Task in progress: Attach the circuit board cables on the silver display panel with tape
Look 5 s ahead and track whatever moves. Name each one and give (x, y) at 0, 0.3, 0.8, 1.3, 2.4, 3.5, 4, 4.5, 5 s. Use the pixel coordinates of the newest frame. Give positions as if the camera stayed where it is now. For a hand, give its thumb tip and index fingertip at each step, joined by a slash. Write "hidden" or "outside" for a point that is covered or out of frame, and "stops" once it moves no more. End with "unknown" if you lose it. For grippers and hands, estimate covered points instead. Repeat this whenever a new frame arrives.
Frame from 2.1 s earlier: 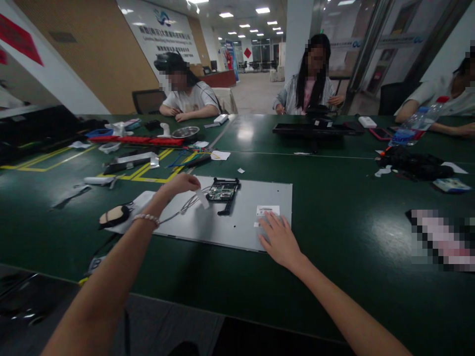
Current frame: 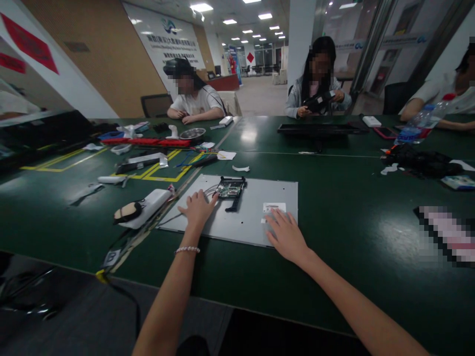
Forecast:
silver display panel: (233, 210) (233, 210) (233, 210) (233, 210) (260, 217) (281, 218) (281, 218) (297, 222) (312, 227)
circuit board in black bracket with cables: (230, 189) (226, 200) (223, 218) (230, 230) stops
left hand: (217, 194)/(204, 191) (211, 195)/(200, 191) (206, 196)/(199, 189) (188, 203)/(179, 203) (186, 203)/(183, 196) (202, 191)/(212, 192) (210, 190)/(218, 193) (224, 192)/(232, 197) (236, 195)/(242, 201)
right hand: (268, 232)/(266, 218) (269, 233)/(267, 218) (271, 234)/(267, 221) (272, 236)/(267, 223) (350, 205)/(337, 200) (368, 201)/(358, 195) (367, 201)/(358, 196) (380, 201)/(370, 194) (370, 209)/(371, 199)

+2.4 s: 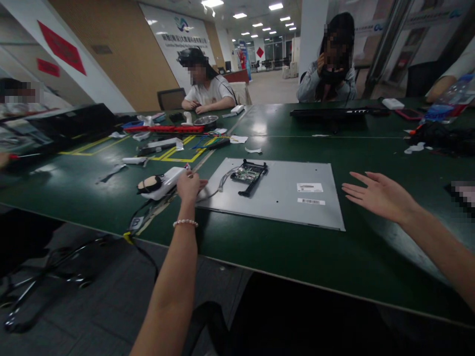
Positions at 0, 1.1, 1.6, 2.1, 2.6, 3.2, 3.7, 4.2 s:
silver display panel: (270, 191) (291, 191) (291, 191) (308, 194) (325, 198) (326, 199) (338, 203) (344, 203)
left hand: (198, 177)/(195, 171) (214, 164)/(223, 168) (221, 164)/(229, 167) (235, 166)/(243, 171) (247, 168)/(253, 174) (270, 182)/(268, 171) (271, 187)/(272, 173) (279, 191)/(278, 174)
right hand: (367, 173)/(352, 173) (388, 170)/(375, 168) (387, 170)/(375, 169) (401, 169)/(389, 166) (389, 180)/(390, 173) (374, 193)/(371, 185) (359, 198)/(355, 186) (363, 194)/(360, 185)

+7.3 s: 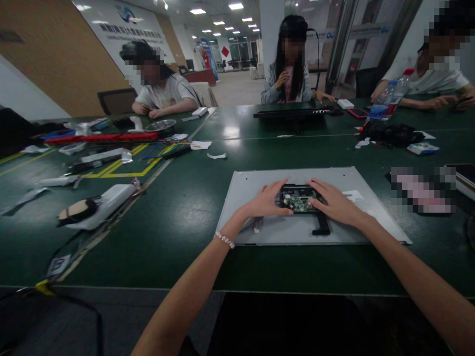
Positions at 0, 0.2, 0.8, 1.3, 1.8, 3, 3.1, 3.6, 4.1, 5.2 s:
long silver tape strip: (215, 156) (215, 156) (209, 156) (213, 157) (210, 156) hidden hidden hidden (274, 194) (276, 190)
small silver tape piece: (224, 155) (224, 155) (222, 156) (226, 156) (225, 156) hidden hidden hidden hidden (289, 183)
left hand: (288, 211)/(290, 178) (272, 183)/(268, 163) (227, 157)/(222, 154) (225, 157)/(223, 160) (226, 157)/(222, 158) (224, 158)/(226, 157) (226, 158)/(227, 157) (249, 157)/(253, 154) (280, 187)/(283, 184) (282, 183)/(289, 179)
right hand: (311, 200)/(306, 182) (311, 200)/(307, 183) (309, 200)/(304, 185) (308, 201)/(303, 189) (307, 201)/(302, 189) (308, 200)/(303, 188) (309, 200)/(302, 188) (310, 200)/(304, 188) (314, 193)/(311, 175) (295, 186)/(291, 181)

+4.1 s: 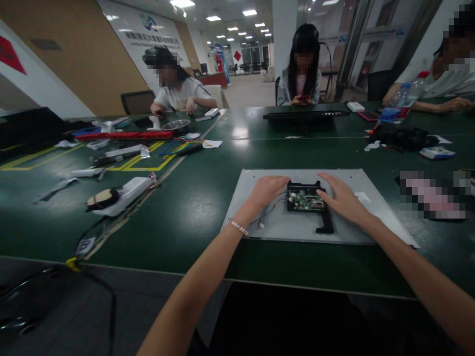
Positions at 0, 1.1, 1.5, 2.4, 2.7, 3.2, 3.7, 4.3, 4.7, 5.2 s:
long silver tape strip: (281, 190) (283, 185) (284, 187) (282, 185) (277, 181) (278, 182) (277, 179) (276, 200) stops
left hand: (286, 184)/(290, 181) (288, 180)/(295, 177) (285, 184)/(289, 184) (286, 183)/(287, 181) (277, 179)/(280, 174) (273, 182)/(278, 172) (269, 170)/(273, 170) (269, 188)/(272, 190) (267, 195)/(271, 194) (266, 195)/(271, 194)
right hand: (319, 191)/(317, 174) (301, 184)/(297, 179) (308, 178)/(303, 178) (301, 182)/(295, 182) (302, 183)/(295, 184) (307, 179)/(300, 176) (311, 182)/(302, 180) (289, 205)/(278, 199) (284, 211)/(277, 212) (284, 212)/(278, 213)

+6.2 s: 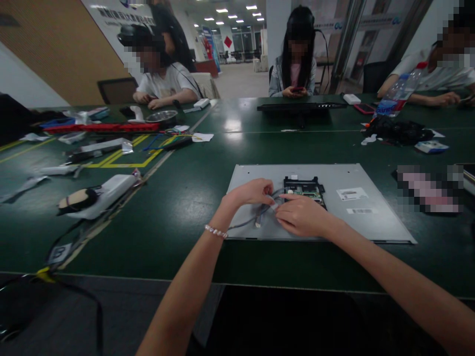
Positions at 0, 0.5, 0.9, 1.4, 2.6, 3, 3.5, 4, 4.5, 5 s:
silver display panel: (306, 202) (306, 202) (306, 202) (306, 202) (265, 200) (239, 190) (218, 187) (213, 182) stops
long silver tape strip: (272, 204) (268, 194) (264, 178) (262, 175) (169, 134) stops
left hand: (272, 204)/(271, 196) (271, 206)/(270, 196) (269, 206)/(269, 196) (273, 201)/(273, 183) (295, 230)/(300, 216) (294, 230)/(299, 219) (281, 226)/(287, 218) (276, 222)/(282, 216) (269, 217)/(274, 206) (222, 184)/(223, 173)
right hand: (279, 221)/(277, 222) (278, 223)/(276, 227) (284, 217)/(279, 222) (329, 180)/(322, 171) (316, 217)/(311, 198) (281, 208)/(278, 191) (255, 202)/(256, 187) (249, 200)/(251, 184) (247, 200)/(242, 189) (246, 198)/(241, 187)

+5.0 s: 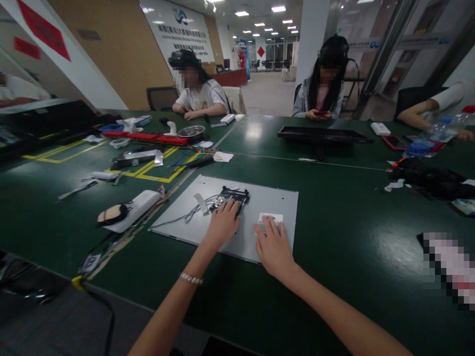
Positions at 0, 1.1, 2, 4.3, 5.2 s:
silver display panel: (231, 218) (231, 218) (231, 218) (245, 221) (268, 232)
long silver tape strip: (202, 204) (202, 204) (199, 196) (224, 172) (224, 172)
left hand: (237, 215)/(239, 203) (234, 181)/(236, 178) (199, 188)/(197, 185) (188, 194)/(186, 192) (215, 198)/(210, 204)
right hand: (257, 240)/(255, 225) (256, 239)/(255, 223) (257, 240)/(254, 224) (323, 214)/(312, 204) (354, 227)/(344, 215)

